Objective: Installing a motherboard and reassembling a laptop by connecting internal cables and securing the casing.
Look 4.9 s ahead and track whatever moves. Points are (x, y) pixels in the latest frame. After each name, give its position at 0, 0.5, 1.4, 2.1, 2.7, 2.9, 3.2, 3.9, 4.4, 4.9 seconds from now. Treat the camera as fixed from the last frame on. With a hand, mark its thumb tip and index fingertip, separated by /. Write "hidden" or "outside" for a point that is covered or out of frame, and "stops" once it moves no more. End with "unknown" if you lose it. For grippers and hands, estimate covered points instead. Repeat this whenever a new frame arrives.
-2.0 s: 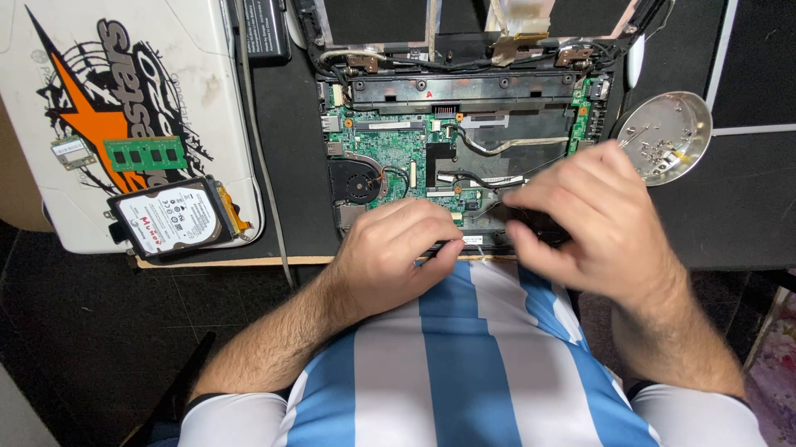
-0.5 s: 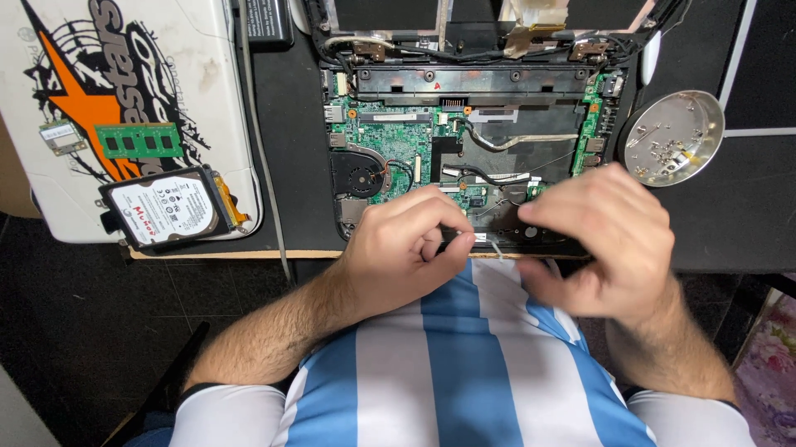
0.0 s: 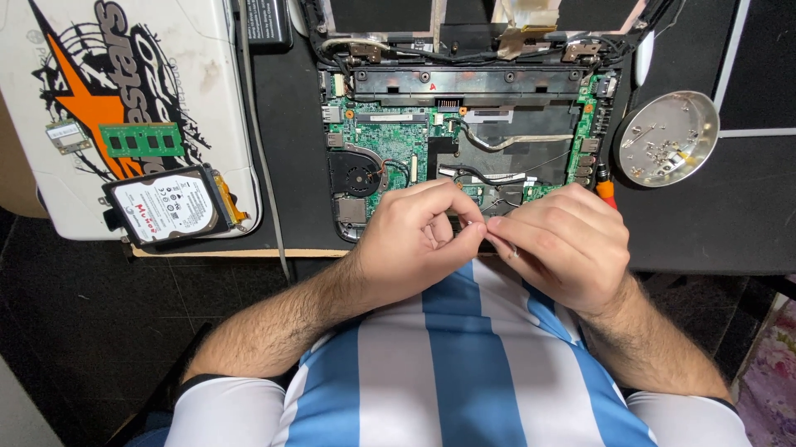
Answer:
thin internal cable with white connector: (500, 241) (497, 238) (494, 243) (489, 240) (491, 237) (493, 207) (487, 194) (484, 193) (484, 194) (493, 194)
left hand: (478, 224)/(475, 228) (474, 226)/(475, 231) (477, 223)/(476, 237) (476, 233)/(478, 240) (479, 232)/(478, 241) (466, 210)/(465, 208) (465, 208)/(470, 202) (467, 206)/(465, 201) (466, 209)/(475, 200) (484, 224)/(481, 201)
right hand: (491, 233)/(491, 231) (488, 230)/(493, 228) (492, 229)/(491, 236) (489, 239)/(492, 244) (491, 234)/(496, 244) (500, 199)/(504, 205) (495, 182)/(498, 193) (492, 185)/(496, 194) (494, 182)/(495, 195) (503, 187)/(501, 196)

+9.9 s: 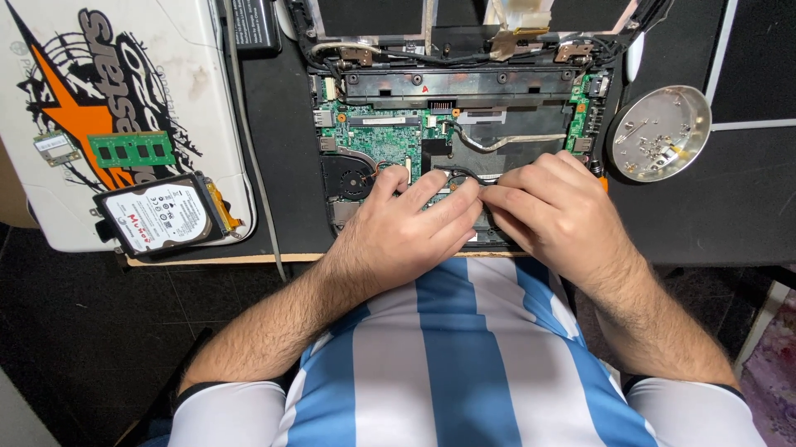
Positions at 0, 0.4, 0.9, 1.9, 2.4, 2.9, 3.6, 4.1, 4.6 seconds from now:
orange and red screwdriver: (603, 184) (603, 184) (603, 184) (603, 184) hidden hidden (619, 221) (608, 230) (594, 217)
thin internal cable with white connector: (481, 194) (482, 195) (481, 194) (478, 190) (487, 192) (530, 207) hidden hidden hidden
left hand: (472, 221)/(474, 204) (473, 222)/(475, 203) (471, 222)/(474, 203) (474, 214)/(471, 200) (476, 219)/(477, 200) (508, 188)/(512, 194) (514, 175)/(509, 194) (520, 183)/(512, 189) (510, 183)/(510, 186)
right hand: (490, 190)/(489, 198) (489, 188)/(488, 195) (489, 190)/(488, 198) (492, 190)/(486, 197) (506, 180)/(494, 188) (558, 211)/(559, 209) (621, 215)/(617, 208) (592, 227)/(620, 214) (591, 221)/(599, 210)

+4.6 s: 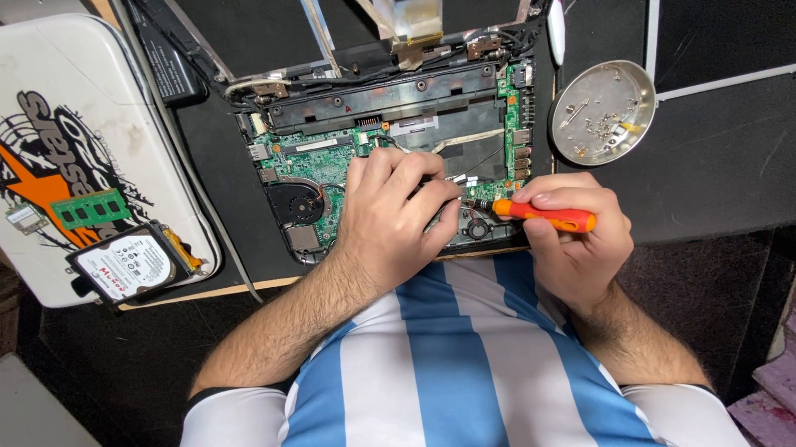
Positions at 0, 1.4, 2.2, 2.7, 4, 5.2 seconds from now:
right hand: (533, 217)/(545, 204) (545, 225)/(565, 203) (524, 199)/(564, 198) (518, 207)/(561, 207) (511, 216)/(551, 214) (509, 215)/(550, 214)

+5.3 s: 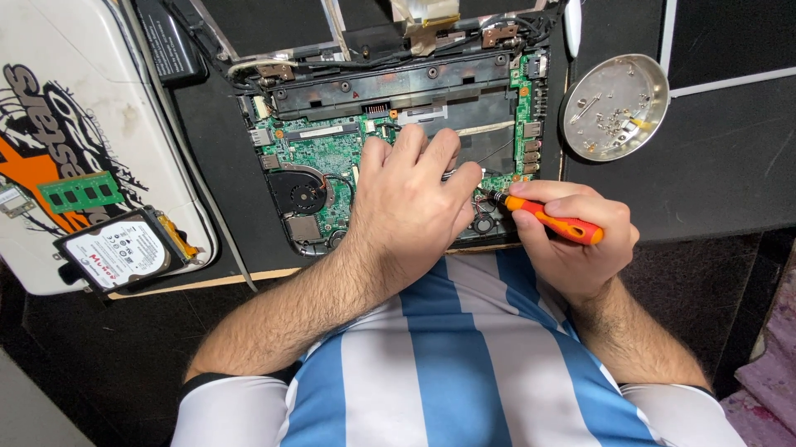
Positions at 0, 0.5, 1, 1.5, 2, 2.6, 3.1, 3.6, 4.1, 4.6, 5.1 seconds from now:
left hand: (465, 193)/(457, 183) (467, 191)/(459, 181) (466, 191)/(456, 182) (465, 188)/(456, 182) (465, 177)/(454, 185) (466, 175)/(452, 188) (467, 174)/(454, 189) stops
right hand: (518, 210)/(561, 209) (513, 210)/(555, 210) (514, 212)/(554, 214) (515, 211)/(556, 213) (518, 210)/(560, 212) (516, 211)/(555, 213) (517, 211)/(558, 213) (512, 211)/(551, 217) stops

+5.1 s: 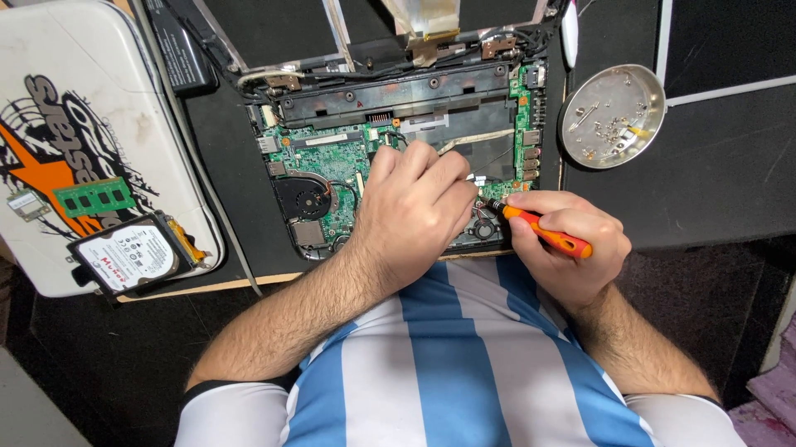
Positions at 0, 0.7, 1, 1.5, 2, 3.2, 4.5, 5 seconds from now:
orange and red screwdriver: (537, 226) (539, 226) (539, 226) (556, 229) (553, 228) stops
left hand: (472, 184)/(457, 200) (479, 189)/(471, 197) (480, 194)/(472, 198) (447, 212)/(450, 198) (377, 249)/(369, 239) (418, 211)/(416, 210) (405, 219)/(416, 223) (405, 219)/(420, 220)
right hand: (509, 217)/(548, 226) (512, 213)/(550, 223) (509, 213)/(538, 222) (532, 217)/(565, 225) (527, 216)/(579, 220) (531, 214)/(579, 209) (529, 213)/(576, 204) (529, 211)/(574, 204)

